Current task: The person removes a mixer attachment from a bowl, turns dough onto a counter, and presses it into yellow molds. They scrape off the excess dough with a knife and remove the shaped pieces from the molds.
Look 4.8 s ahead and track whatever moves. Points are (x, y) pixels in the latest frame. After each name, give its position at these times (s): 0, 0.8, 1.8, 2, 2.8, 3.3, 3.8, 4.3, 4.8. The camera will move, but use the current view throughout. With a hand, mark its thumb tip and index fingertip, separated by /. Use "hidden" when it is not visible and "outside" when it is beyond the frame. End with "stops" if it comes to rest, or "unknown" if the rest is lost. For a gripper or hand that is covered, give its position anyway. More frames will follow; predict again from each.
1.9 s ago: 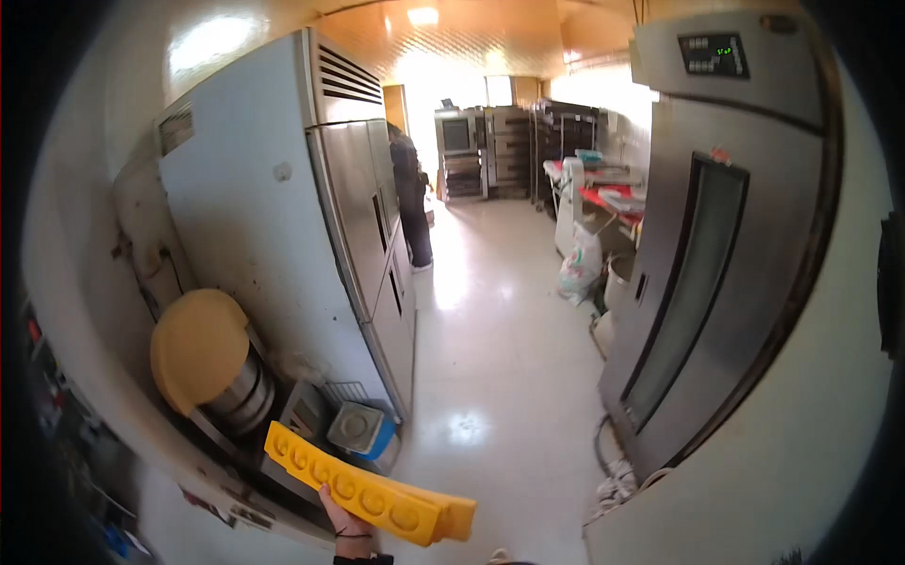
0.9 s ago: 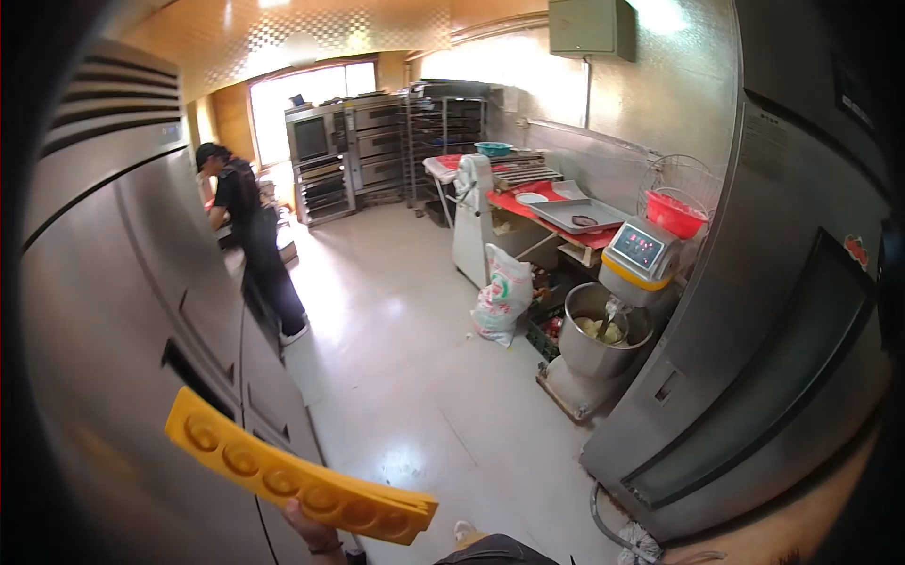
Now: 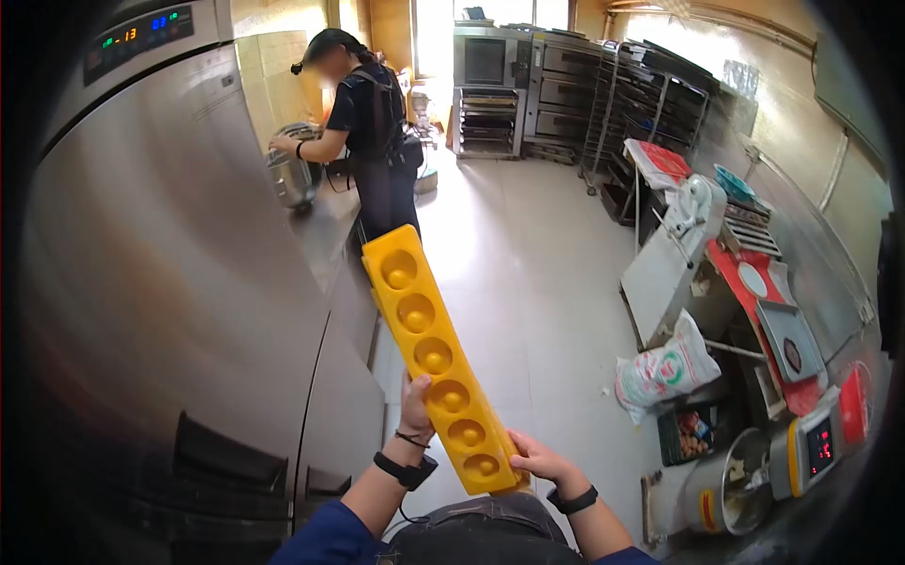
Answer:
stacked yellow mold with deep round cavities: (440, 374) (401, 283) (329, 267) (324, 256) (276, 268) (276, 268) (274, 257) (274, 245) (274, 245)
yellow mold strip with shallow patterns: (452, 379) (417, 258) (344, 220) (330, 228) (280, 238) stops
pink cloth: hidden (278, 309) (278, 309) (278, 309) (283, 302) (224, 249) (237, 254) stops
left hand: (427, 376)/(436, 358) (383, 286)/(396, 275) (314, 271)/(321, 271) (315, 258)/(318, 263) (276, 307)/(270, 307) (238, 261)/(221, 251) (309, 266)/(295, 264) (308, 270)/(298, 270) (321, 259)/(306, 259)
right hand: (506, 459)/(491, 432) (469, 300)/(448, 301) (378, 236)/(367, 245) (364, 244)/(355, 250) (321, 245)/(319, 247) (318, 243)/(317, 246) (323, 253)/(314, 254) (332, 253)/(320, 257) (334, 256)/(328, 259)

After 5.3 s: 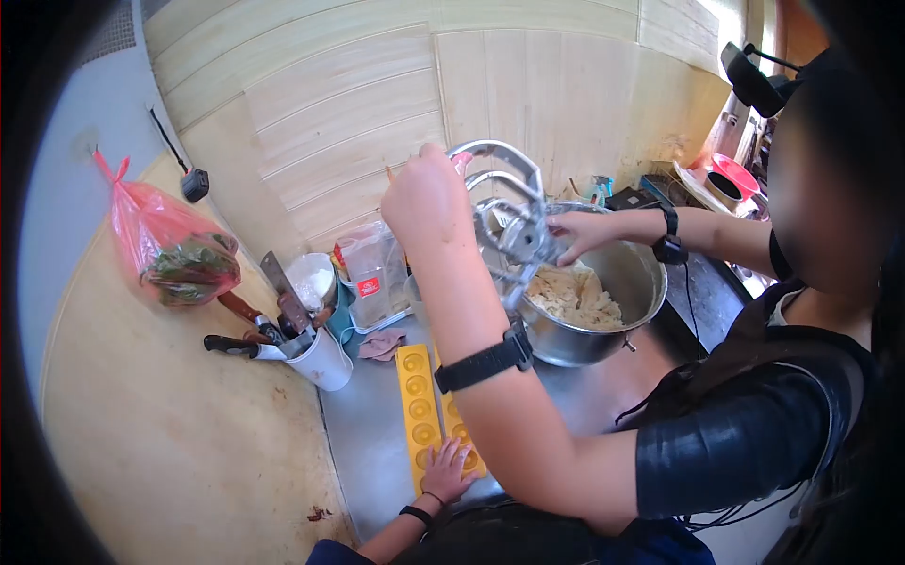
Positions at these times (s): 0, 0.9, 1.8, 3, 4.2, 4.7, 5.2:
metal mixer paddle: (495, 219) (495, 219) (495, 219) (495, 219) (351, 452) (365, 441) (360, 431)
left hand: (477, 474)/(467, 447) (438, 477)/(419, 453) (377, 454)/(371, 454) (351, 456)/(319, 450) (320, 432)/(317, 433) (331, 420)/(321, 408) (448, 394)/(430, 362)
right hand: (522, 464)/(517, 455) (296, 371)/(287, 360) (361, 427)/(360, 420) (512, 470)/(508, 466) (511, 465)/(509, 464) (509, 465)/(507, 464) (556, 426)/(559, 424)

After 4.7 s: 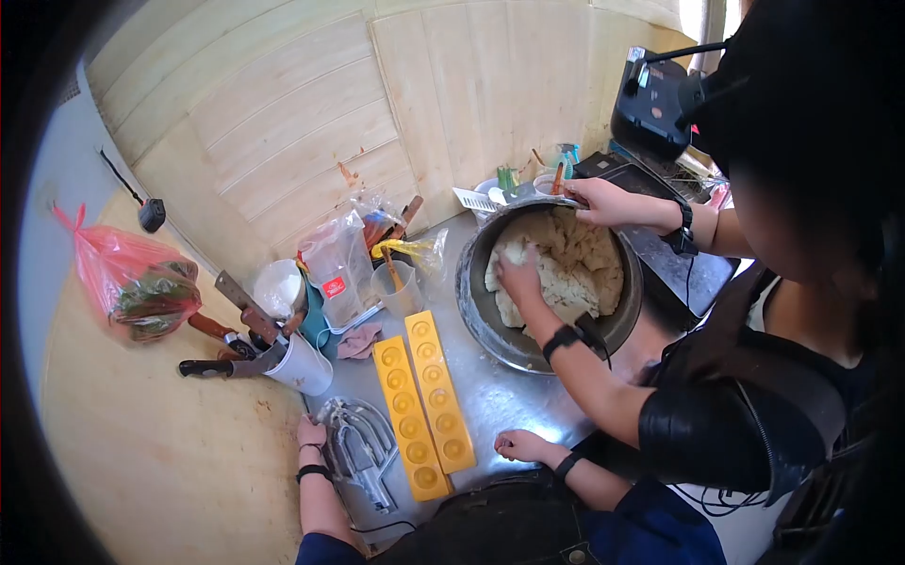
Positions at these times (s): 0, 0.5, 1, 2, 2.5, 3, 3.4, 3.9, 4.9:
steel mixing bowl: (549, 287) (549, 287) (563, 290) (549, 248) (533, 287) (541, 278) (539, 275) (535, 287) (568, 224)
left hand: (319, 425)/(309, 415) (424, 387)/(401, 357) (512, 243)/(502, 237) (522, 337)/(516, 340) (524, 396)/(525, 394) (499, 378)/(503, 373) (480, 385)/(477, 374) (496, 354)/(504, 360) (497, 297)/(513, 287)
right hand: (500, 451)/(498, 450) (541, 408)/(545, 406) (574, 372)/(576, 366) (548, 345)/(538, 347) (565, 375)/(568, 363) (536, 374)/(526, 372) (500, 367)/(498, 359) (553, 223)/(557, 222) (477, 308)/(483, 295)

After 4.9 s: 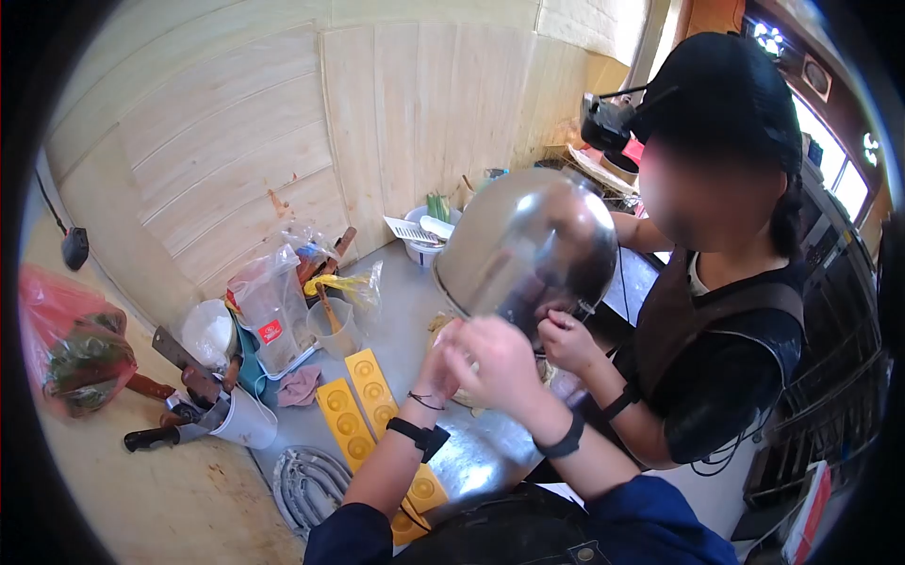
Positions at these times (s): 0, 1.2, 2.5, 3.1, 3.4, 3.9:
metal mixer paddle: (311, 489) (311, 489) (311, 489) (314, 491) (315, 495) (413, 318)
steel mixing bowl: (526, 257) (629, 224) stops
left hand: (452, 333)/(465, 321) (379, 450)/(379, 431) (417, 469)/(414, 455) (361, 520)/(330, 511) (349, 527)/(327, 518) (462, 448)/(413, 401)
right hand: (454, 352)/(458, 338) (477, 399)/(497, 353) (530, 378)/(547, 365) (514, 413)/(523, 387) (519, 424)/(522, 400) (525, 441)/(524, 422)

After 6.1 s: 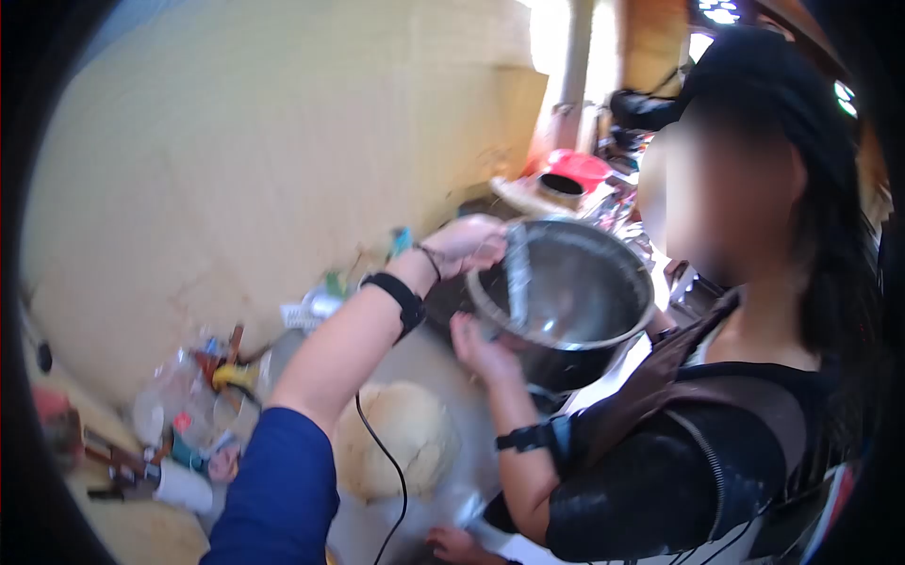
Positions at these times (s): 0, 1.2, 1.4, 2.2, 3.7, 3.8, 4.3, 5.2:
stacked yellow mold with deep round cavities: hidden (269, 532) (274, 530) (270, 540) (303, 563) stops
yellow mold strip with shallow patterns: hidden (284, 505) (290, 496) (349, 490) (456, 382) stops
large lump of dough: (393, 441) (393, 441) (393, 441) (393, 441) (377, 430) (372, 422) (353, 397) (353, 397)
left hand: (498, 239)/(502, 240) outside outside outside/(252, 559) (353, 463)/(322, 463) (346, 451)/(316, 450) (327, 492)/(293, 465) (317, 543)/(280, 525)
right hand: (433, 513)/(424, 500) outside/(290, 542) (313, 562)/(303, 524) outside/(387, 514) (421, 422)/(446, 413) (412, 408)/(436, 400) (416, 483)/(406, 456) (322, 510)/(289, 490)

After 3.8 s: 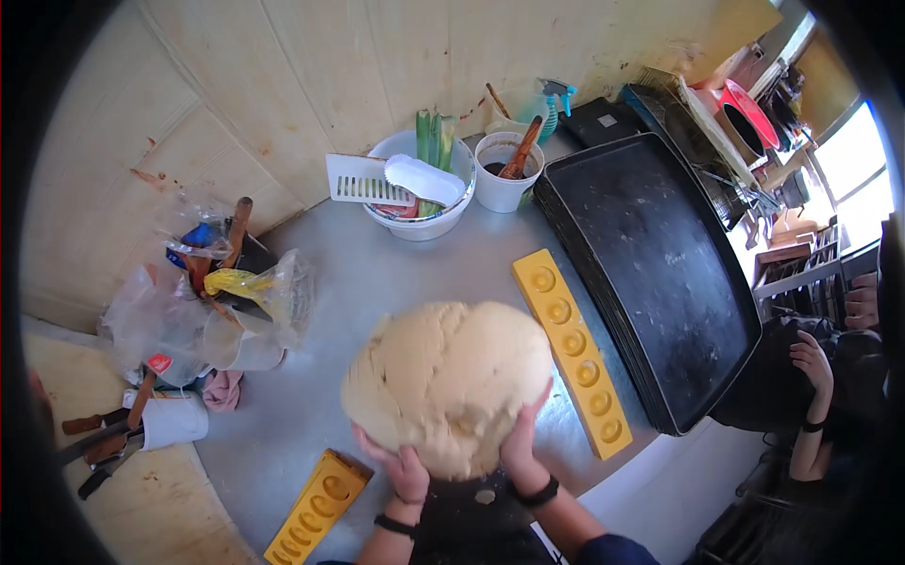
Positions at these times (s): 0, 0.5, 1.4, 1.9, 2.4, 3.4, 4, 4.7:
stacked yellow mold with deep round cavities: (314, 514) (314, 514) (308, 517) (317, 523) (339, 525) (333, 517) stops
large lump of dough: (447, 387) (426, 338) stops
small piece of dough: hidden hidden hidden hidden hidden hidden (346, 457) (386, 501)
left hand: (403, 439)/(355, 423) (363, 482)/(318, 445) (336, 522)/(293, 500) (342, 533)/(302, 508) (330, 551)/(298, 527) (329, 535)/(294, 509) (328, 538)/(293, 514) (326, 541)/(293, 520)
right hand: (521, 399)/(548, 375) (486, 491)/(486, 457) (351, 495)/(310, 473) (370, 503)/(334, 474) (412, 528)/(389, 496) (331, 364)/(327, 344) (329, 448)/(333, 429) (380, 498)/(386, 478)

